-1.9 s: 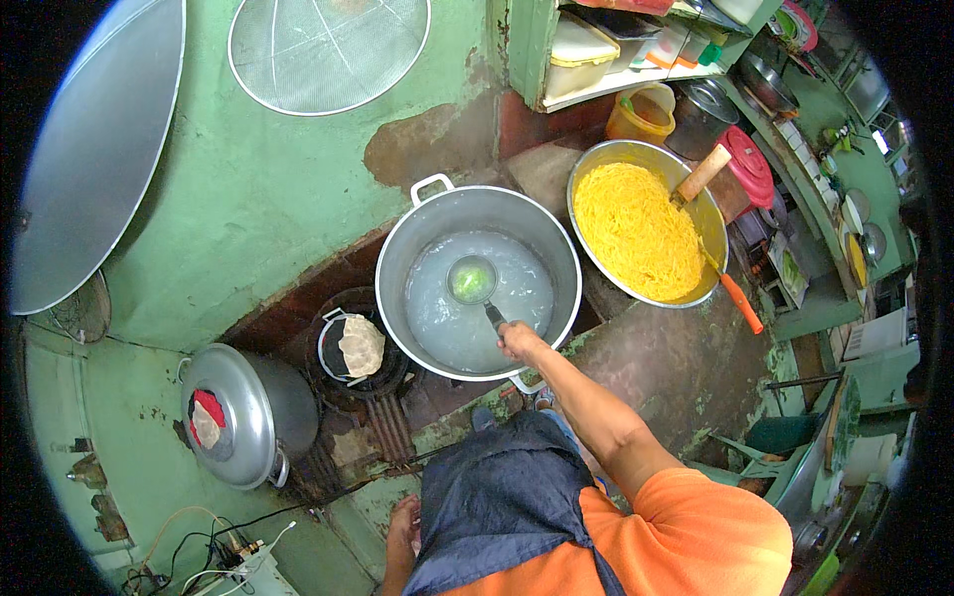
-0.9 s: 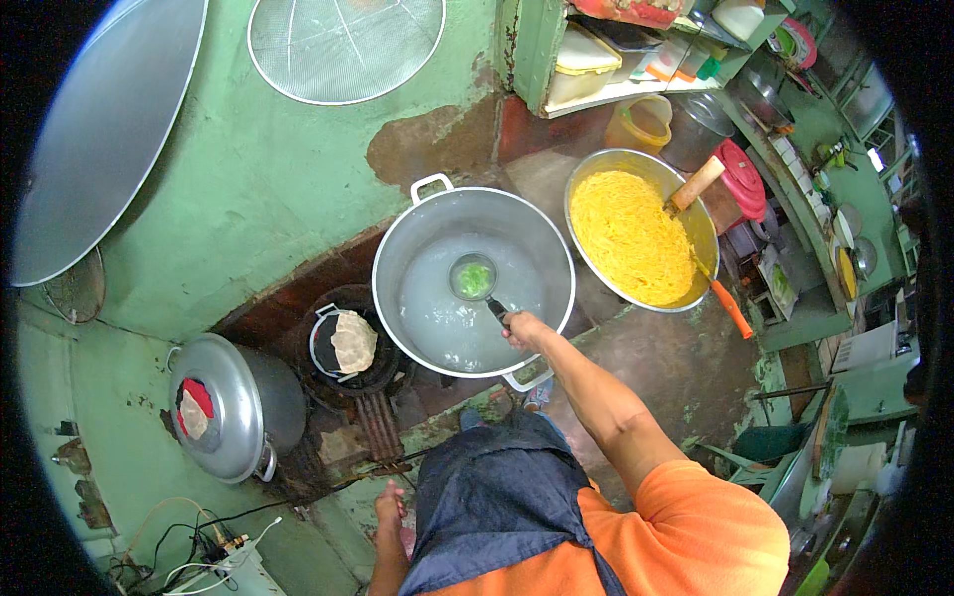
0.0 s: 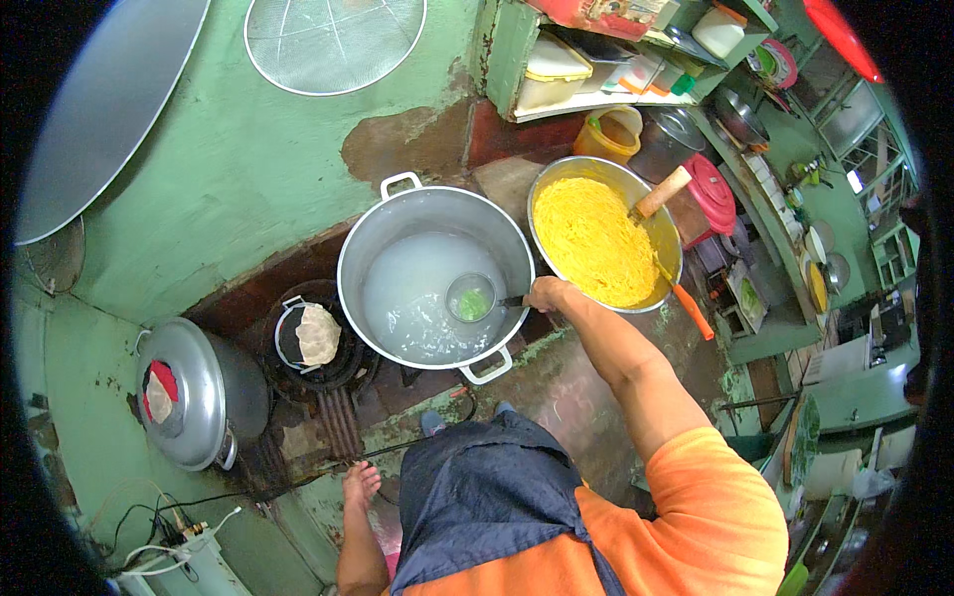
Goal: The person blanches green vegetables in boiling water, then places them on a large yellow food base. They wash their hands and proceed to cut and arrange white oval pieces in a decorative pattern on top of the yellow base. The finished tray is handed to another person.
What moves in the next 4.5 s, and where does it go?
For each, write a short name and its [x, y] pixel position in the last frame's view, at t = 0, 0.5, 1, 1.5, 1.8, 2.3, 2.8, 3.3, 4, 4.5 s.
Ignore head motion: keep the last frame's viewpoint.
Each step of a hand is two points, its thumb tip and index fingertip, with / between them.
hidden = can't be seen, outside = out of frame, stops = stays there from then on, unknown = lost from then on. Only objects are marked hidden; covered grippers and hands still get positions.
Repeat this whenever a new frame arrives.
mesh strainer with black handle: [474, 298] [474, 308] [473, 309] [467, 304] [468, 299] [469, 301] [467, 298] [411, 143] [408, 191] [551, 206]
blanched green vegetables: [473, 304] [490, 310] [491, 316] [471, 316] [472, 303] [474, 305] [475, 311] [449, 152] [469, 179] [630, 206]
left hand: [358, 464]/[366, 464] [429, 492]/[434, 490] [458, 527]/[464, 524] [441, 526]/[445, 523] [418, 512]/[424, 509] [422, 506]/[427, 504] [424, 502]/[430, 500] [408, 492]/[415, 490] [411, 489]/[419, 488] [471, 454]/[472, 457]
right hand: [528, 309]/[540, 306] [524, 303]/[535, 310] [522, 301]/[532, 308] [528, 339]/[533, 350] [523, 360]/[517, 366] [517, 357]/[515, 367] [517, 349]/[517, 360] [493, 277]/[483, 284] [469, 300]/[469, 311] [587, 298]/[582, 308]

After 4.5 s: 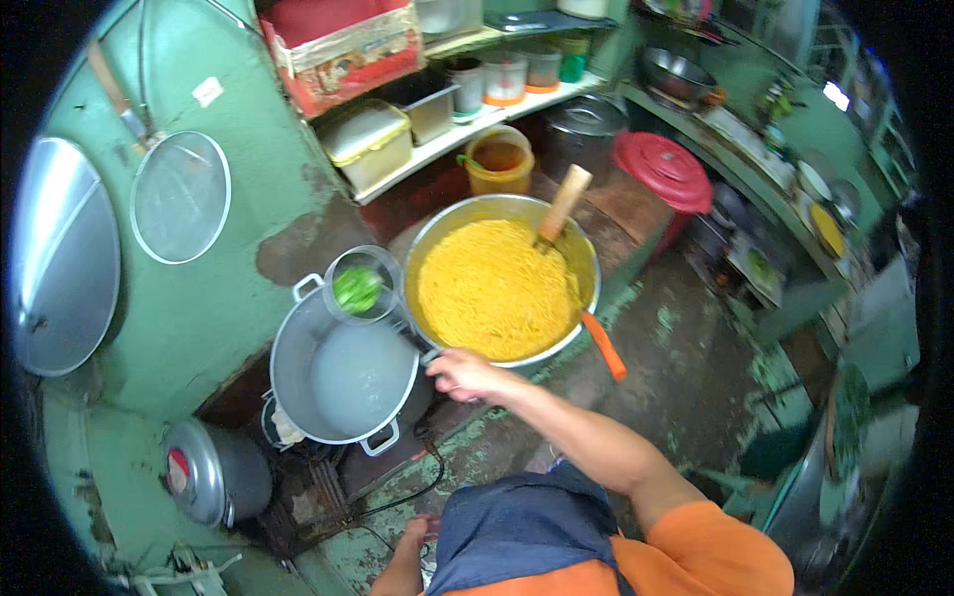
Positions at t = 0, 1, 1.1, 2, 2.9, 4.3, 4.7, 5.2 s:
mesh strainer with black handle: [368, 289] [776, 153] [796, 156] [847, 215] [762, 118] hidden [661, 75] [661, 75]
blanched green vegetables: [356, 289] [761, 158] [783, 166] [829, 240] stops
left hand: [430, 512]/[436, 514] [612, 327]/[610, 339] [618, 314]/[615, 326] [757, 231]/[754, 240] [741, 201]/[737, 209] [773, 89]/[769, 83] [753, 93]/[749, 98] [743, 139]/[749, 148]
right hand: [433, 368]/[435, 378] [783, 205]/[779, 208] [800, 206]/[795, 208] [837, 267]/[839, 269] [778, 159]/[775, 164] [771, 156]/[766, 156] [746, 132]/[743, 132] [741, 132]/[737, 135]

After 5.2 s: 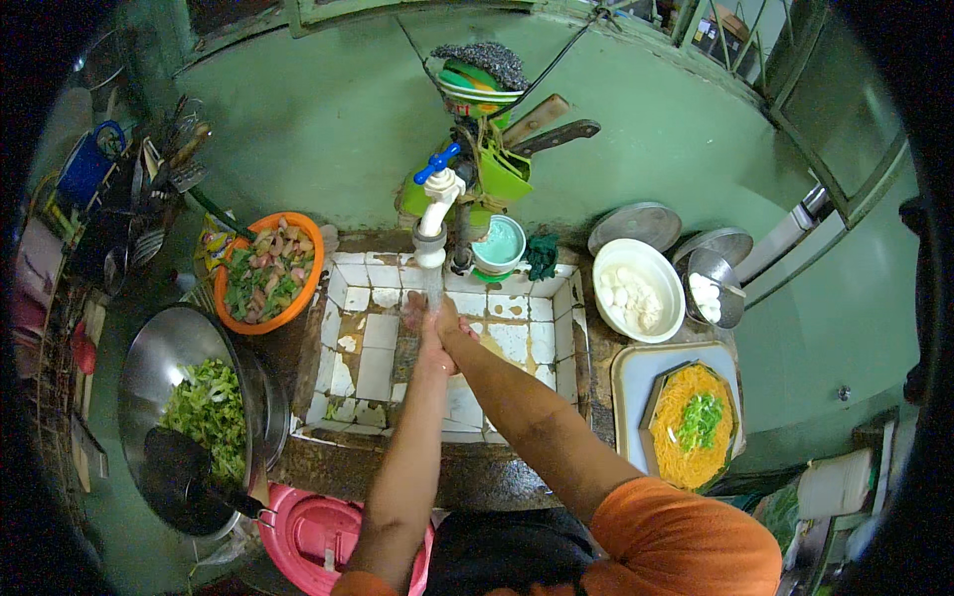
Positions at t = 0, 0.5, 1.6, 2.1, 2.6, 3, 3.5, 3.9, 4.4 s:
dark green scrubbing cloth: [541, 255] [542, 247] hidden [410, 301] [438, 317] [421, 320] [418, 304] [424, 312] [421, 339]
left hand: [428, 303]/[451, 314] [425, 309]/[441, 312] [407, 309]/[418, 297] [416, 294]/[422, 284] [431, 305]/[431, 310] [427, 315]/[415, 297] [421, 313]/[426, 305] [421, 300]/[439, 303] [421, 311]/[434, 300]
right hand: [414, 284]/[410, 287] [533, 286]/[529, 256] [416, 321]/[416, 304] [432, 309]/[422, 301] [437, 306]/[421, 309] [426, 299]/[421, 298] [425, 285]/[424, 291] [439, 303]/[418, 308] [444, 273]/[419, 275]

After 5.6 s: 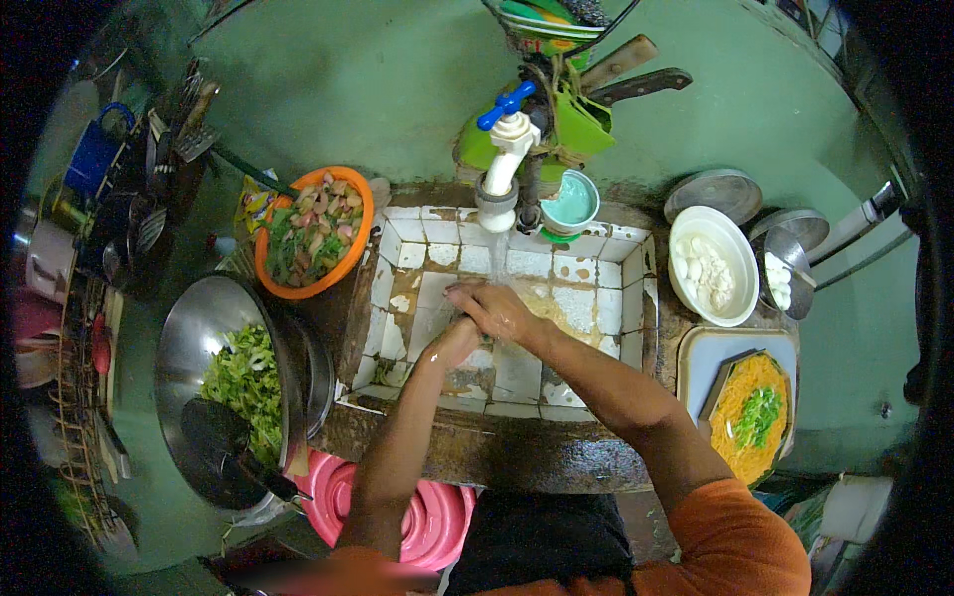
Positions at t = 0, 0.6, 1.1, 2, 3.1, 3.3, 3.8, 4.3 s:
dark green scrubbing cloth: hidden [508, 306] [498, 342] [476, 300] [455, 300] [493, 290] [457, 283] [557, 312]
left hand: [486, 320]/[501, 308] [497, 273]/[493, 299] [395, 384]/[391, 382] [233, 388]/[228, 382] [472, 289]/[480, 290] [472, 277]/[484, 274] [441, 260]/[461, 259] [489, 300]/[501, 301]
right hand: [461, 294]/[458, 287] [510, 273]/[493, 278] [502, 317]/[488, 324] [484, 268]/[467, 279] [460, 299]/[462, 286] [498, 286]/[495, 277] [468, 250]/[462, 259] [562, 284]/[549, 295]

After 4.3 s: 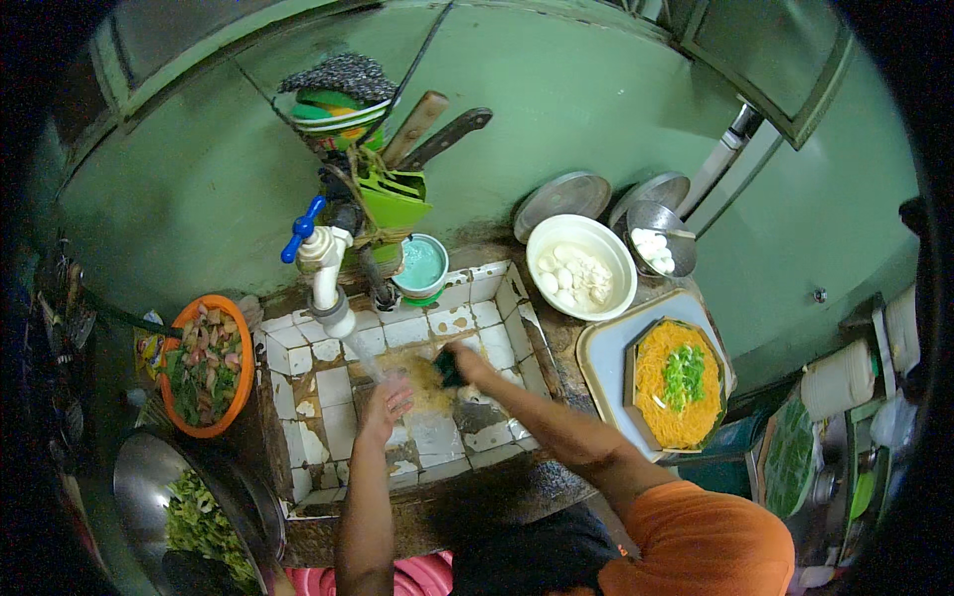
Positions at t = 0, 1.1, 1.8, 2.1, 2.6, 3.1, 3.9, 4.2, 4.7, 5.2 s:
dark green scrubbing cloth: [449, 368] [460, 262] stops
small metal knife: [675, 232] [675, 232] [675, 232] [675, 232] [675, 232] [675, 232] [675, 232] [675, 232] [658, 222] [698, 340]
left hand: [383, 379]/[396, 375] [354, 368]/[383, 354] [403, 338]/[413, 334] [396, 332]/[389, 336] [393, 364]/[386, 357] [289, 376]/[305, 351] [312, 424]/[326, 418] [338, 458]/[326, 447] [491, 505]/[470, 494] [550, 447]/[537, 435]
right hand: [444, 340]/[436, 354] [364, 340]/[347, 334] [400, 358]/[395, 346] [361, 280]/[367, 252] [295, 252]/[336, 196] [395, 220]/[395, 232] [479, 419]/[476, 412] [639, 283]/[637, 275] [659, 229]/[657, 223] [706, 340]/[701, 331]

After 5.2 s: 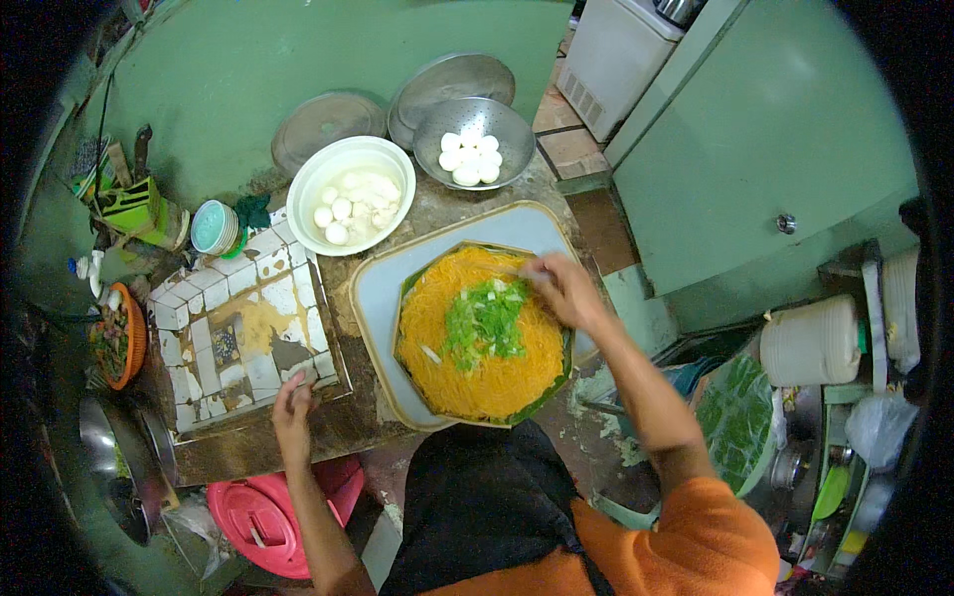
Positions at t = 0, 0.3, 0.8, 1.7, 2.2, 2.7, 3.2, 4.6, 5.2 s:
small metal knife: [517, 273] [539, 319] [540, 351] [531, 300] [522, 355] [531, 377] [554, 356] [553, 396] [522, 375]
left hand: [303, 391]/[301, 377] [350, 336]/[353, 324] [423, 334]/[410, 319] [336, 357]/[318, 340] [300, 412]/[290, 398] [315, 380]/[310, 367] [305, 383]/[300, 370] [327, 388]/[326, 377] [330, 393]/[328, 382]
right hand: [540, 272]/[534, 259] [556, 327]/[548, 316] [570, 376]/[566, 361] [541, 300]/[532, 290] [545, 382]/[541, 362] [556, 409]/[553, 388] [578, 374]/[574, 355] [569, 412]/[563, 393] [536, 390]/[534, 371]

